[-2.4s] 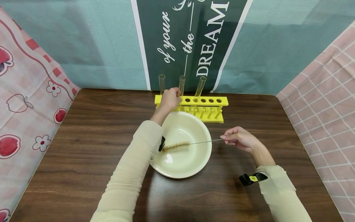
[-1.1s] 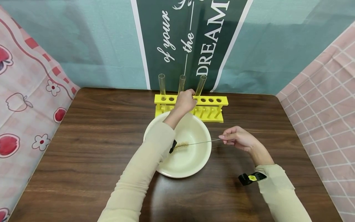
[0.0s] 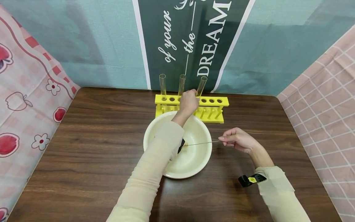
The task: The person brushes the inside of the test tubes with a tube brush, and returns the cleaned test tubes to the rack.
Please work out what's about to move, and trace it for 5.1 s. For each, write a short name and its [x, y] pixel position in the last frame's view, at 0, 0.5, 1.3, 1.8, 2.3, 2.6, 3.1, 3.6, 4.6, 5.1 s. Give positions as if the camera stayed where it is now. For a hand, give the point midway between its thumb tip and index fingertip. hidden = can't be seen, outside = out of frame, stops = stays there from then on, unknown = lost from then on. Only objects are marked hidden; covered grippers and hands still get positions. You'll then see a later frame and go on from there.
clear glass test tube: [199, 93] [200, 91] [207, 80] [192, 92] [168, 105] [159, 117] [153, 122] [150, 127] [150, 131] [150, 132]
wire tube brush with tan bristles: [194, 144] [194, 144] [193, 145] [193, 145] [193, 145] [193, 145] [195, 143] [202, 137] [210, 129] [209, 130]
left hand: [202, 96] [205, 93] [209, 86] [193, 97] [167, 110] [156, 122] [149, 130] [143, 133] [144, 136] [144, 137]
right hand: [227, 142] [227, 142] [228, 142] [228, 142] [229, 143] [229, 143] [230, 143] [240, 139] [250, 132] [249, 133]

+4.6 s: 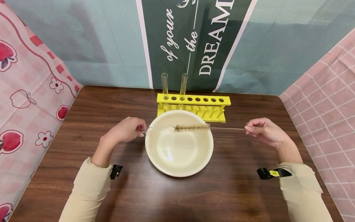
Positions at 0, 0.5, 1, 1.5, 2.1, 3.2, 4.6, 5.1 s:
wire tube brush with tan bristles: [212, 128] [211, 129] [209, 130] [209, 131] [209, 132] [207, 133] [204, 131] [202, 130]
right hand: [252, 131] [251, 132] [249, 134] [248, 134] [247, 136] [245, 135] [242, 136] [240, 135]

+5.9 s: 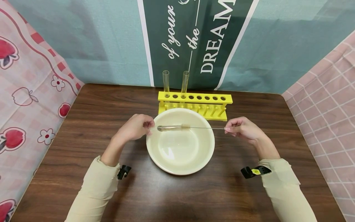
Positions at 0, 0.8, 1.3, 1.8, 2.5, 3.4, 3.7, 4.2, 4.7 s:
clear glass test tube: [155, 128] [164, 129] [167, 128] [166, 127] [165, 127] [165, 127] stops
wire tube brush with tan bristles: [194, 128] [178, 129] [175, 129] [174, 129] [175, 129] [178, 128] stops
left hand: [154, 131] [168, 133] [170, 132] [169, 130] [167, 130] [165, 129] [164, 130] [161, 131] [160, 132]
right hand: [230, 131] [209, 133] [208, 133] [205, 134] [206, 135] [210, 135] stops

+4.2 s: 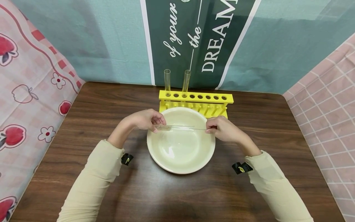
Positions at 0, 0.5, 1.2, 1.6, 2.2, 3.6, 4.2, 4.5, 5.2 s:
clear glass test tube: [165, 127] [164, 128] [165, 127] [163, 127] [151, 128] [142, 128] [138, 129] stops
wire tube brush with tan bristles: [179, 128] [179, 128] [180, 127] [181, 127] [193, 126] [199, 127] [202, 129] [205, 130] [207, 131]
left hand: [162, 130] [160, 131] [161, 130] [160, 130] [148, 131] [137, 132] [135, 134] stops
right hand: [211, 134] [211, 134] [213, 133] [214, 133] [227, 133] [233, 134] [238, 136] [240, 137] [243, 139]

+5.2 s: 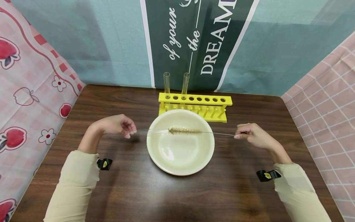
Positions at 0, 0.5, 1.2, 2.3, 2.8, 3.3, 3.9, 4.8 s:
clear glass test tube: [138, 131] [141, 131] [148, 127] [153, 122] [158, 122] [166, 125] [170, 126] [167, 128]
wire tube brush with tan bristles: [206, 132] [205, 133] [202, 128] [194, 123] [188, 122] [179, 126] [177, 127] [179, 129]
left hand: [133, 136] [135, 135] [141, 129] [145, 124] [147, 125] [159, 127] [163, 127] [165, 132]
right hand: [241, 140] [241, 141] [236, 135] [229, 129] [224, 127] [213, 130] [211, 131] [212, 135]

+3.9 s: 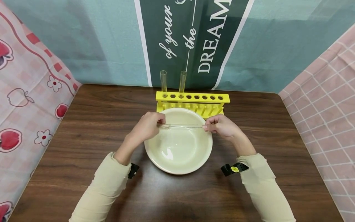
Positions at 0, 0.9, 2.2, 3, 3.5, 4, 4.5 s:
clear glass test tube: [167, 125] [164, 128] [165, 127] [162, 127] [159, 128] [155, 129] [152, 130]
wire tube brush with tan bristles: [174, 126] [176, 128] [179, 127] [181, 128] [183, 128] [184, 129] [187, 129]
left hand: [160, 126] [163, 131] [162, 129] [161, 131] [159, 131] [157, 132] [154, 133]
right hand: [209, 130] [210, 133] [212, 132] [214, 134] [216, 135] [219, 135] [222, 136]

